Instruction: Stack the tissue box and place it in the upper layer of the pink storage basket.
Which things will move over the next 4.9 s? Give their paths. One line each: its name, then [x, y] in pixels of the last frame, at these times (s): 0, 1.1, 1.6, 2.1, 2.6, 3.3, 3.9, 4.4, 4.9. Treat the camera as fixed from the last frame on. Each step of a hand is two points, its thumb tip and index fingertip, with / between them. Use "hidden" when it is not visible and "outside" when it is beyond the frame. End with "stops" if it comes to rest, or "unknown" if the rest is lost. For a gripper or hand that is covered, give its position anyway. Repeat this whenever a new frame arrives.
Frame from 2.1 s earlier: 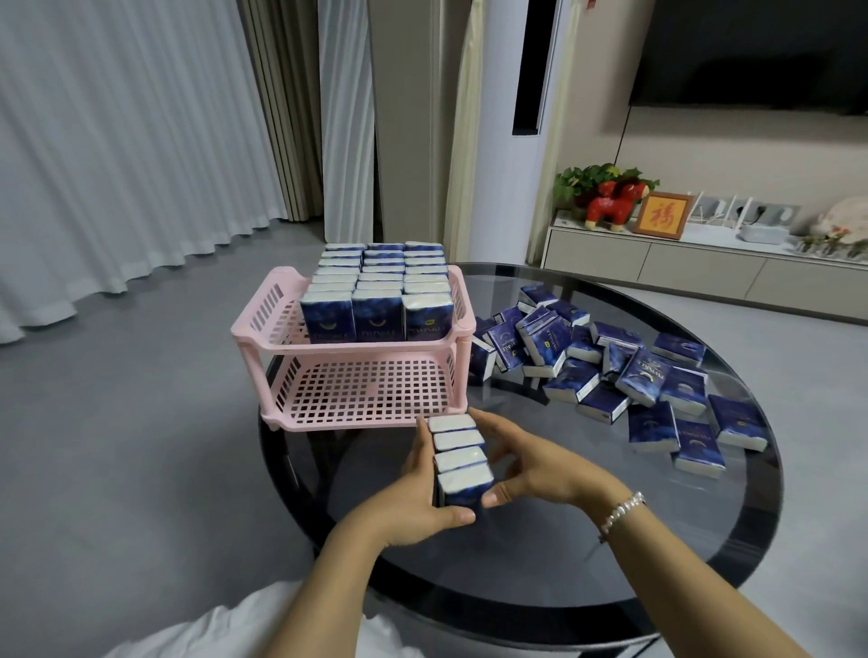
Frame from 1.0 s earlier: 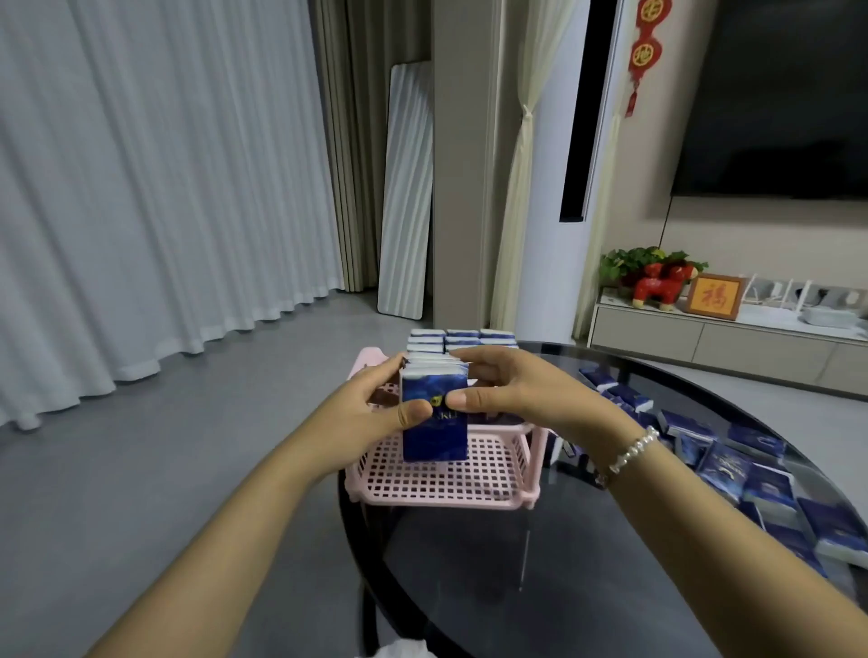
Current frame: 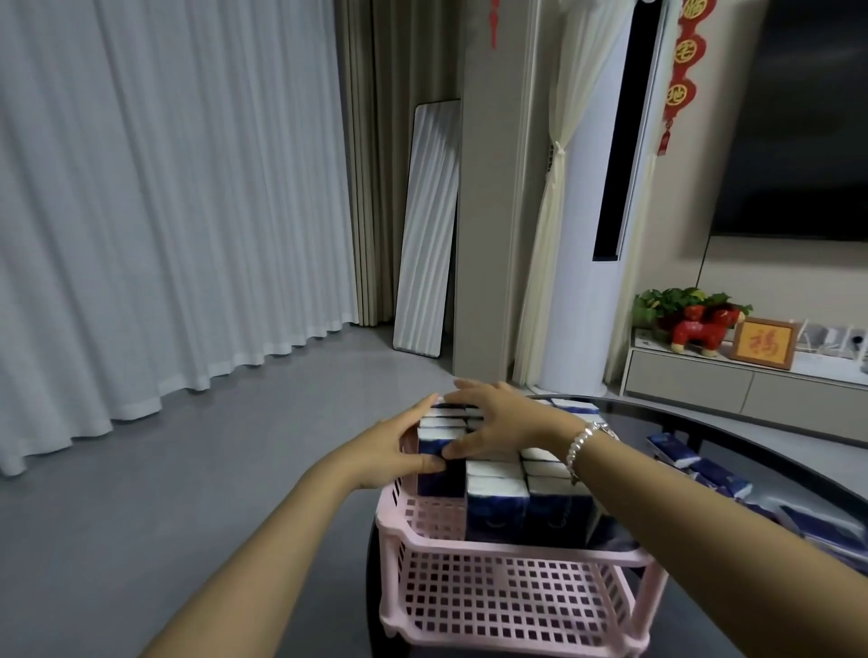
stack of blue tissue packs: [719, 517] [719, 517] [719, 517] [715, 507] [740, 526] [804, 603] [786, 601] [782, 637] [762, 651]
left hand: [447, 464]/[435, 385] [555, 462]/[569, 441] [770, 545]/[775, 532] [726, 522]/[686, 485] [752, 533]/[728, 496] [802, 590]/[780, 570] [784, 595]/[757, 568] [787, 620]/[775, 600] [775, 631]/[747, 606]
right hand: [441, 445]/[438, 391] [595, 463]/[574, 433] [817, 553]/[785, 530] [757, 531]/[751, 494] [763, 523]/[751, 498] [822, 588]/[806, 592] [841, 618]/[828, 605] outside [863, 605]/[852, 562]

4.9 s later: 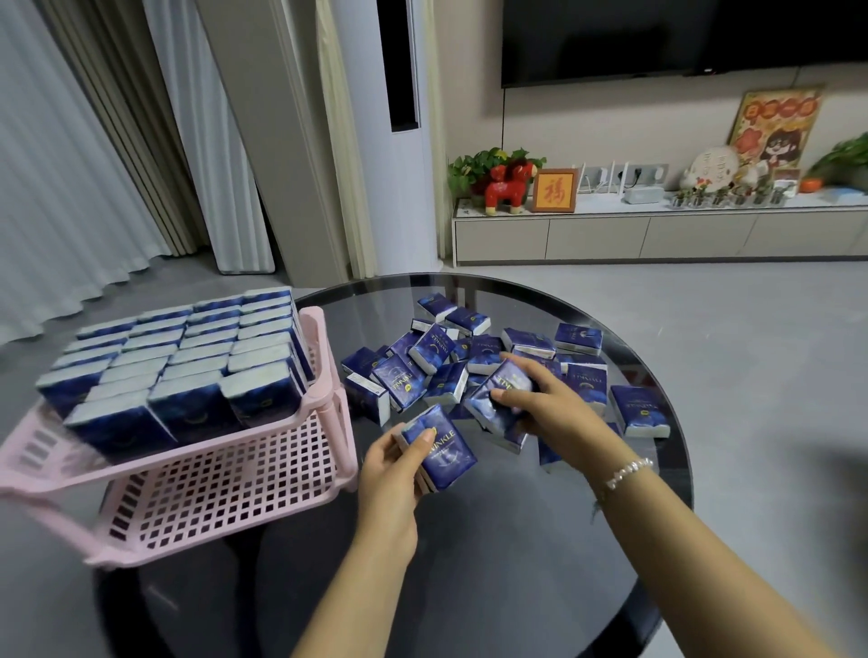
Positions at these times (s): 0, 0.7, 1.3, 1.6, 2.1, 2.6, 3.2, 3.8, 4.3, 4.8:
stack of blue tissue packs: [435, 449] [355, 517] [307, 594] [304, 594] [224, 579] outside [58, 414] [68, 419] [65, 427] [59, 427]
left hand: [432, 433]/[424, 421] [332, 514]/[330, 495] [304, 643]/[283, 524] [303, 628]/[249, 528] [214, 619]/[197, 499] outside [33, 442]/[3, 362] [41, 437]/[35, 355] [47, 435]/[53, 362] [74, 391]/[77, 330]
right hand: [489, 392]/[493, 361] [369, 511]/[390, 505] [313, 622]/[291, 517] [300, 632]/[288, 528] [204, 597]/[202, 498] outside [23, 422]/[42, 358] [35, 416]/[26, 374] [37, 404]/[45, 370] [85, 377]/[83, 342]

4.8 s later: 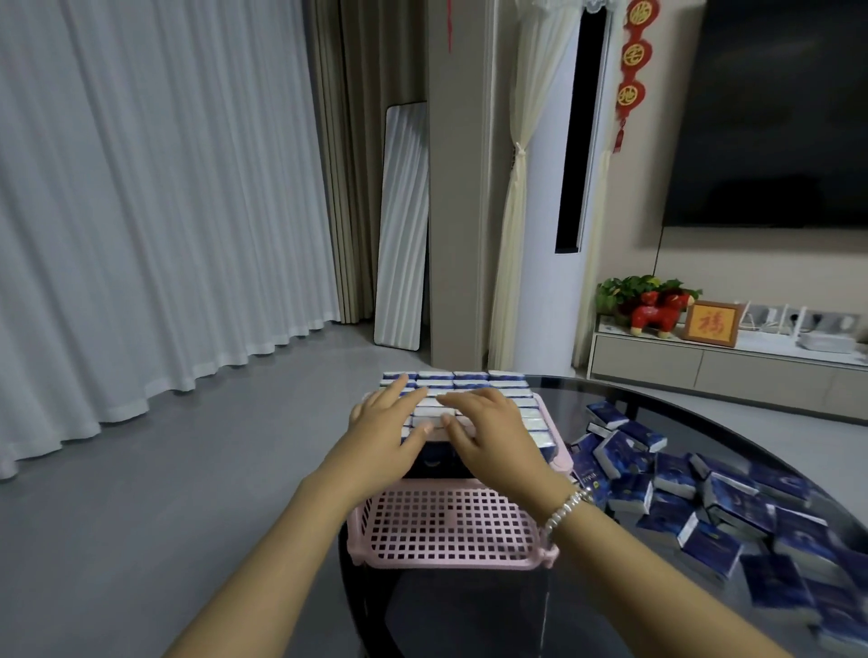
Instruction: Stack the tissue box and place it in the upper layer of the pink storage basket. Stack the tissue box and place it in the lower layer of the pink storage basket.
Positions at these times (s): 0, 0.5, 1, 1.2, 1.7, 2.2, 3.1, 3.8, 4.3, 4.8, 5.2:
stack of blue tissue packs: [777, 585] [777, 585] [777, 585] [777, 585] [718, 584] [663, 587] [670, 570] [624, 560] [629, 570] [627, 561] [615, 558]
left hand: [430, 417]/[427, 377] [637, 460]/[644, 431] [760, 563]/[745, 534] [781, 584]/[759, 547] [761, 590]/[740, 581] [697, 618]/[677, 553] [689, 557]/[671, 542] [640, 542]/[609, 519] [641, 541]/[632, 526] [639, 533]/[618, 525] [623, 530]/[606, 525]
right hand: [444, 409]/[436, 386] [673, 462]/[657, 446] [807, 578]/[800, 540] [818, 595]/[827, 552] [769, 618]/[777, 577] [751, 631]/[771, 604] [705, 551]/[694, 532] [680, 548]/[712, 531] [710, 545]/[702, 518] [669, 526]/[661, 514] [655, 537]/[682, 508]

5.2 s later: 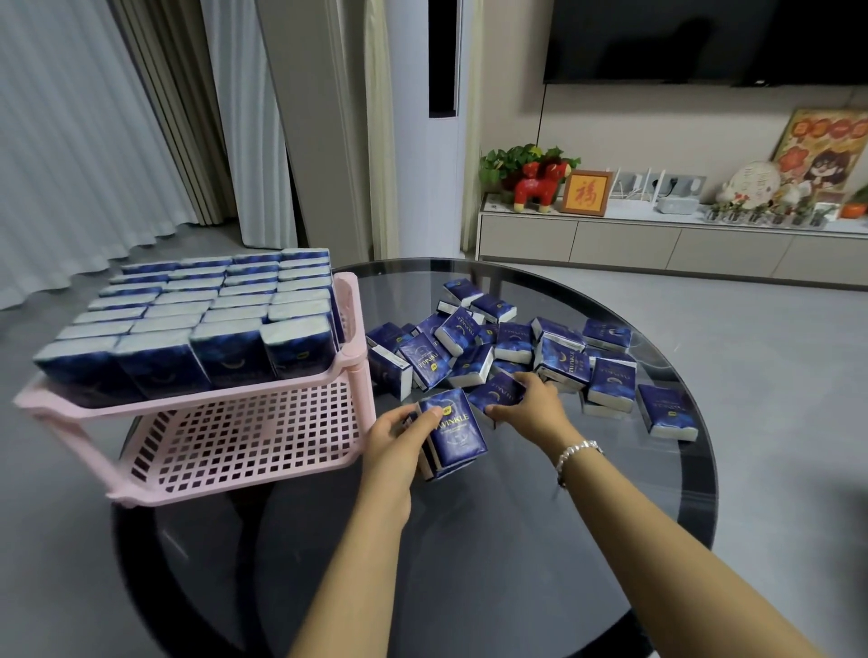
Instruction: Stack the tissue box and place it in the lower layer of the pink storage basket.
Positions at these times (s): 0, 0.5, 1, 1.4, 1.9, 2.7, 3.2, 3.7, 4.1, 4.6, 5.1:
stack of blue tissue packs: [449, 433] [451, 439] [450, 463] [397, 526] [383, 552] [359, 527] [307, 440] [325, 413] [331, 408] [335, 394] [331, 399]
left hand: [440, 409]/[428, 407] [442, 415]/[430, 408] [429, 439]/[428, 436] [396, 527]/[379, 481] [384, 600]/[333, 459] [377, 567]/[342, 453] [322, 465]/[289, 396] [333, 425]/[318, 379] [337, 423]/[321, 383] [346, 406]/[316, 375] [343, 410]/[319, 377]
right hand: [482, 407]/[513, 374] [518, 406]/[524, 392] [473, 437]/[478, 444] [409, 517]/[409, 469] [406, 597]/[374, 472] [367, 556]/[356, 448] [363, 436]/[361, 409] [358, 432]/[355, 422] stops

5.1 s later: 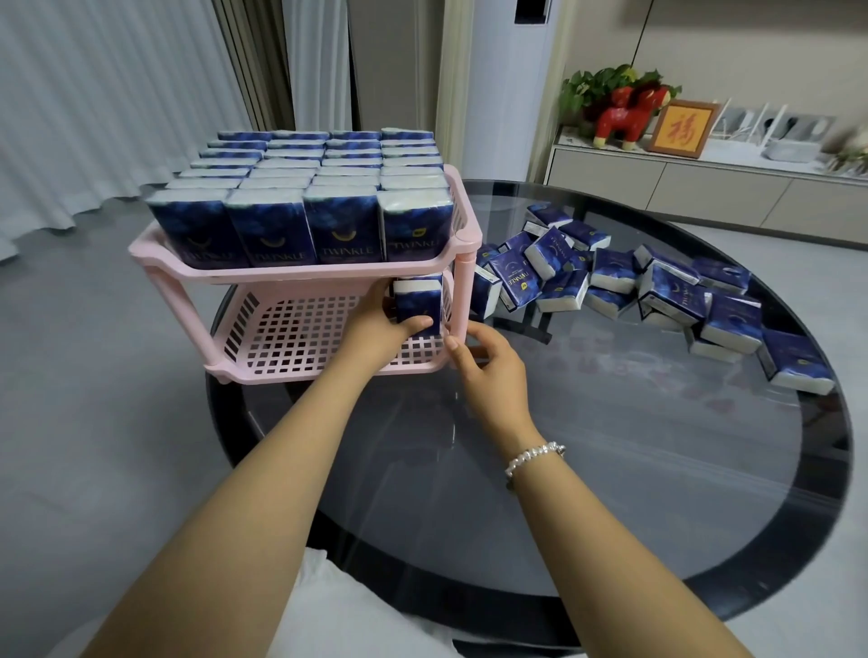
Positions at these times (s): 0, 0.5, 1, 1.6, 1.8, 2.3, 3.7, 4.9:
stack of blue tissue packs: [515, 277] [515, 277] [515, 277] [497, 276] [503, 282] [539, 341] [452, 415] [451, 400]
left hand: [428, 318]/[404, 283] [424, 314]/[422, 324] [528, 299]/[497, 278] [511, 282]/[477, 253] [515, 288]/[482, 257] [554, 352]/[517, 312] [449, 384]/[439, 379] [448, 378]/[432, 369]
right hand: [450, 335]/[448, 323] [500, 319]/[490, 309] [547, 281]/[538, 265] [477, 239]/[470, 234] [483, 249]/[478, 242] [517, 297]/[508, 289] [546, 393]/[550, 358] [519, 364]/[550, 358]

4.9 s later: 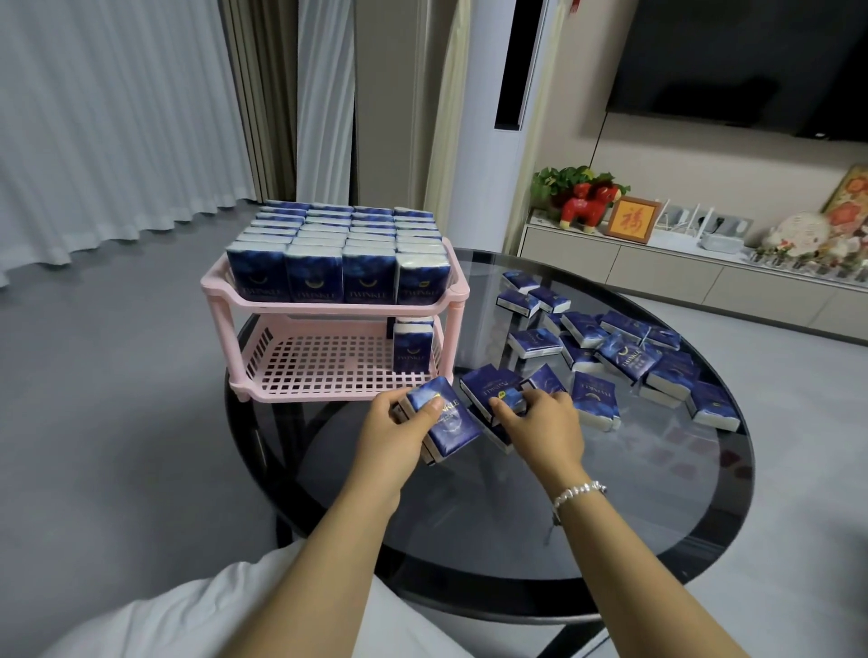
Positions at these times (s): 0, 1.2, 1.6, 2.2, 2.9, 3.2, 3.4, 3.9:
stack of blue tissue packs: [439, 418] [461, 427] [440, 440] [435, 435] [406, 359] [410, 359] [407, 359] [416, 363]
left hand: [439, 397]/[425, 391] [466, 403]/[450, 393] [442, 453]/[428, 397] [445, 454]/[425, 386] [413, 373]/[390, 320] [413, 365]/[400, 324] [411, 358]/[395, 317] [419, 373]/[418, 314]
right hand: [494, 393]/[519, 392] [465, 386]/[456, 371] [454, 433]/[440, 390] [444, 448]/[440, 382] [443, 375]/[446, 360] stops

